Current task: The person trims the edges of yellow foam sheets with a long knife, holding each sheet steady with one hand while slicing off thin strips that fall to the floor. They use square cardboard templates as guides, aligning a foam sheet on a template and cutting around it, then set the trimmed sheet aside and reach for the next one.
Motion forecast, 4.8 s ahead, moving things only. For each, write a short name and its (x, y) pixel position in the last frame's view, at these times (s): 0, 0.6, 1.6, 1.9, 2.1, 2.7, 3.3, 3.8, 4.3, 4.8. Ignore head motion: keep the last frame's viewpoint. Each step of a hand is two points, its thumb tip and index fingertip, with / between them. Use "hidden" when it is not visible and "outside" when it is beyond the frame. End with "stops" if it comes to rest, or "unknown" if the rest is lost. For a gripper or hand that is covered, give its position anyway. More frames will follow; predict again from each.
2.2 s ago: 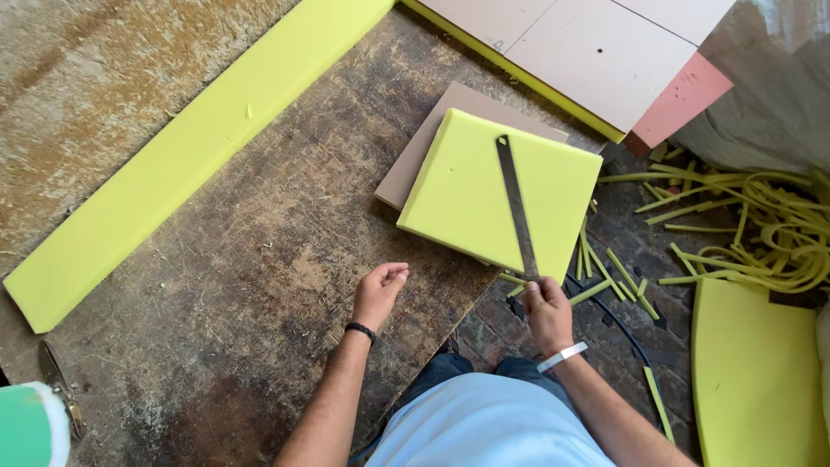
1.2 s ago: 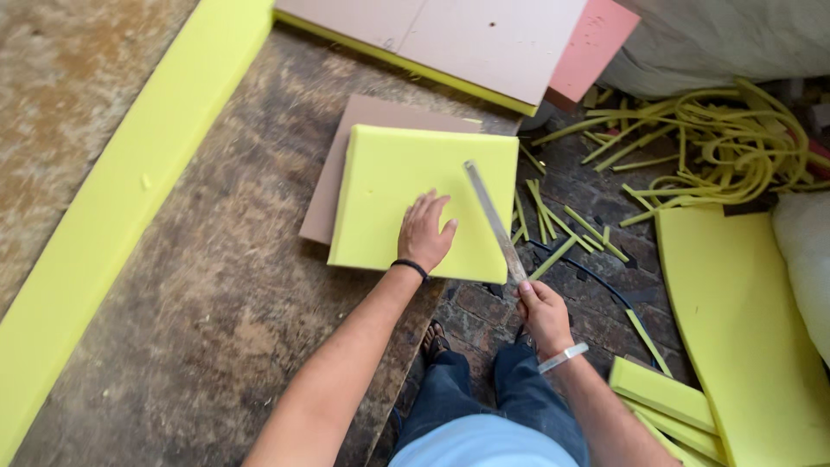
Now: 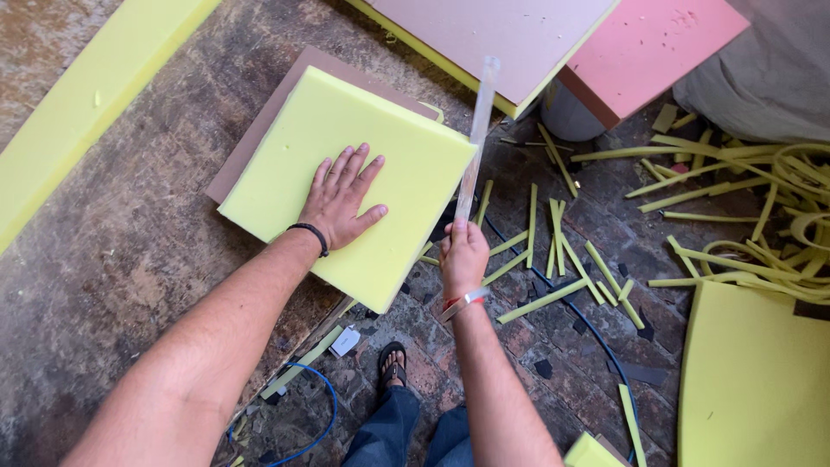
long metal knife blade: (476, 145) (425, 263) (422, 243) (451, 294) (500, 214) (466, 194) (441, 209) (425, 215) (385, 325) (401, 333)
square yellow foam pad with board backing: (349, 187) (355, 182) (372, 170) (369, 198) (374, 217) (350, 207) (353, 202) (360, 194) (371, 190) (401, 185)
left hand: (382, 209)/(377, 157) (384, 207)/(380, 157) (406, 194)/(401, 146) (418, 196)/(384, 155) (426, 228)/(430, 178) (402, 187)/(390, 139) (401, 187)/(388, 139) (406, 179)/(392, 134) (419, 172)/(405, 128) (408, 166)/(406, 118)
right hand: (457, 232)/(442, 245) (415, 312)/(405, 329) (393, 347)/(379, 363) (415, 364)/(399, 372) (460, 291)/(445, 303) (446, 264)/(432, 280) (419, 286)/(408, 301) (402, 313)/(390, 333) (368, 392)/(356, 411) (389, 414)/(378, 423)

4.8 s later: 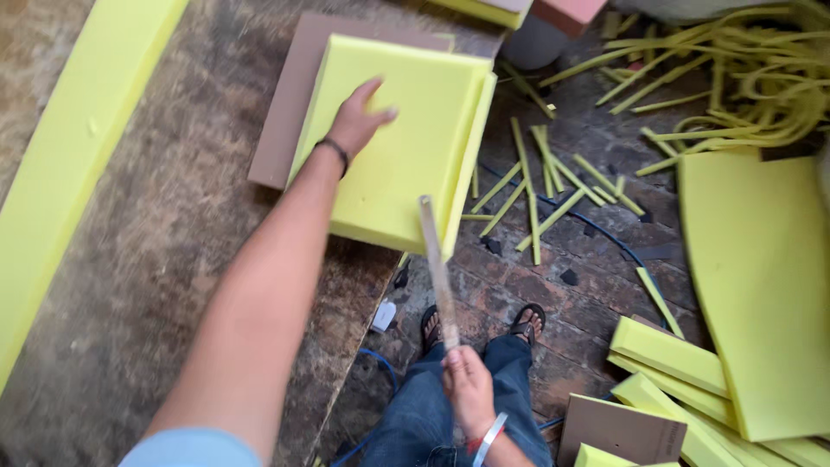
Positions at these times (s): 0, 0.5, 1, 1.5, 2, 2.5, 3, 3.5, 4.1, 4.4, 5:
long metal knife blade: (438, 274) (576, 259) outside outside (545, 190) (552, 205) (586, 194) (564, 214) (552, 226) (549, 202) (476, 150)
square yellow foam pad with board backing: (392, 143) (411, 140) (584, 315) (620, 428) stops
square yellow foam pad with board backing: (293, 97) (293, 97) (293, 97) (293, 97) (293, 97) (302, 85) (327, 127) (348, 141) (365, 134) (363, 127) (409, 149)
left hand: (402, 111)/(385, 69) (361, 205)/(351, 208) (559, 366)/(549, 342) (519, 336)/(523, 323) (363, 188)/(346, 186) (337, 122)/(343, 126) (308, 181)/(329, 145) (409, 132)/(410, 134) (404, 99)/(403, 111) (445, 130)/(426, 117) (411, 193)/(396, 153)
right hand: (453, 347)/(445, 359) (563, 346)/(548, 358) outside outside (552, 287)/(541, 302) (560, 293)/(548, 309) (582, 283)/(566, 296) (568, 299)/(556, 313) (571, 304)/(562, 319) (572, 274)/(563, 290) (493, 213)/(487, 227)

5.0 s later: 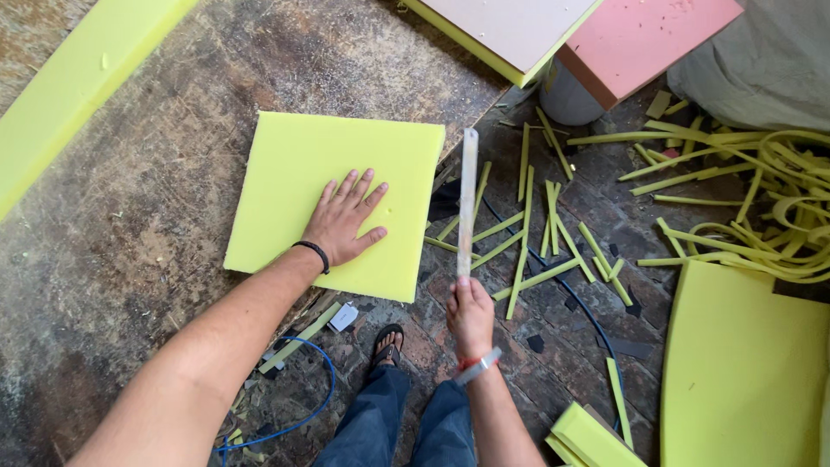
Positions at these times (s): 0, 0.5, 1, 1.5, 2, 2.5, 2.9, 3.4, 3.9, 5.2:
long metal knife blade: (467, 205) (460, 196) (455, 187) (458, 163) (443, 199) (458, 169) (453, 168) (424, 242) (393, 326) (457, 189)
square yellow foam pad with board backing: (337, 205) (332, 208) (344, 229) (342, 225) (341, 223) (337, 221) (338, 220) (343, 218) (350, 212) (329, 221)
left hand: (384, 228)/(383, 183) (406, 167)/(378, 129) (410, 227)/(404, 176) (408, 225)/(402, 175) (412, 224)/(406, 174) (412, 217)/(408, 171) (412, 215)/(408, 170) (410, 203)/(412, 166) (422, 193)/(421, 156) (405, 194)/(396, 148)
right hand: (464, 276)/(453, 289) (458, 264)/(445, 277) (440, 257)/(428, 271) (433, 247)/(420, 262) (424, 280)/(412, 302) (448, 253)/(437, 268) (435, 263)/(422, 280) (409, 318)/(397, 333) (375, 385)/(361, 403) (445, 265)/(433, 281)

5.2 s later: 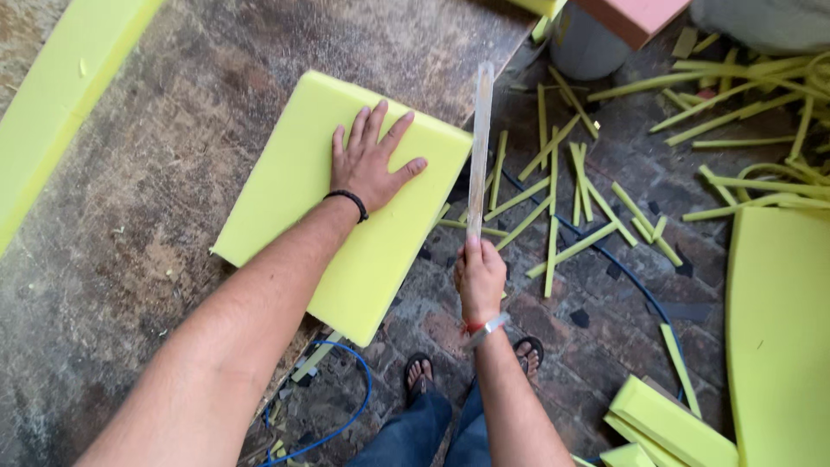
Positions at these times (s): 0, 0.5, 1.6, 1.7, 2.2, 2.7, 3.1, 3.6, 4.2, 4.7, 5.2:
long metal knife blade: (480, 153) (463, 137) (391, 275) (385, 296) (466, 248) (432, 259) (410, 286) (404, 278) (374, 368) (469, 314) (480, 183)
square yellow foam pad with board backing: (344, 205) (344, 205) (357, 190) (360, 191) (320, 248) (327, 231) (332, 225) (341, 218) (339, 218) (326, 232) (343, 203)
left hand: (423, 164)/(406, 115) (422, 165)/(407, 116) (423, 136)/(416, 101) (424, 137)/(415, 103) (391, 250)/(385, 193) (402, 222)/(389, 166) (405, 216)/(391, 161) (401, 196)/(397, 155) (402, 187)/(390, 146) (401, 239)/(390, 180) (421, 156)/(394, 111)
right hand: (476, 240)/(465, 259) (441, 246)/(428, 266) (371, 375)/(357, 392) (359, 394)/(346, 411) (451, 341)/(437, 354) (424, 309)/(411, 327) (400, 338)/(388, 356) (380, 371)/(368, 388) (364, 424)/(350, 441) (452, 405)/(436, 420) (473, 265)/(459, 281)

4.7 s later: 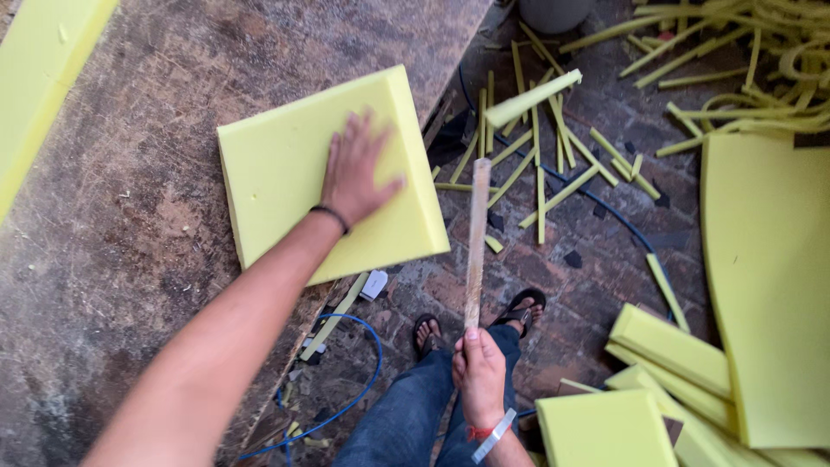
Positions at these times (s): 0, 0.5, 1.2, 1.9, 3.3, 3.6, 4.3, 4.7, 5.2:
long metal knife blade: (477, 246) (475, 118) (448, 172) (436, 161) (562, 321) (668, 465) outside outside outside
square yellow foam pad with board backing: (333, 176) (356, 123) (364, 126) (361, 135) (380, 165) (449, 235) hidden hidden hidden
left hand: (407, 177)/(391, 119) (418, 94)/(386, 53) (415, 101)/(384, 59) (420, 86)/(393, 48) (326, 181)/(291, 164) (392, 205)/(361, 178) outside outside outside
right hand: (471, 332)/(458, 348) (476, 199)/(465, 217) (435, 225)/(426, 243) (417, 249)/(404, 269) (544, 403)/(527, 415) outside outside outside outside

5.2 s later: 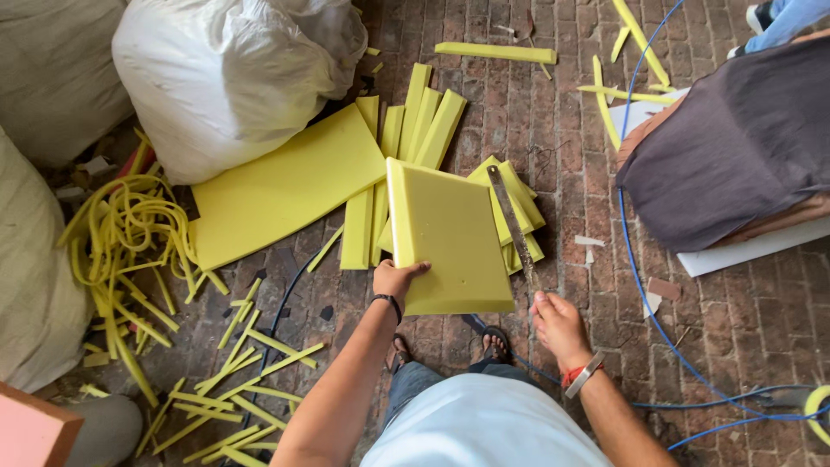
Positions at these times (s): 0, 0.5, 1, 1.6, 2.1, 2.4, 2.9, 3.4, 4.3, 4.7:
long metal knife blade: (515, 231) (561, 236) (509, 230) (470, 236) (365, 223) (220, 222) outside outside outside outside
square yellow foam pad with board backing: (447, 239) (576, 240) (576, 240) (576, 240) (576, 240) hidden hidden hidden hidden hidden
left hand: (429, 262)/(412, 264) (435, 302)/(426, 298) (354, 358)/(353, 352) (276, 373)/(282, 370) (216, 394)/(224, 386) outside outside outside outside outside
right hand: (542, 297)/(536, 314) (583, 298)/(578, 316) (520, 257)/(513, 261) (474, 266)/(473, 271) (384, 246)/(382, 251) (249, 236)/(251, 242) (55, 348)/(65, 353) outside outside outside

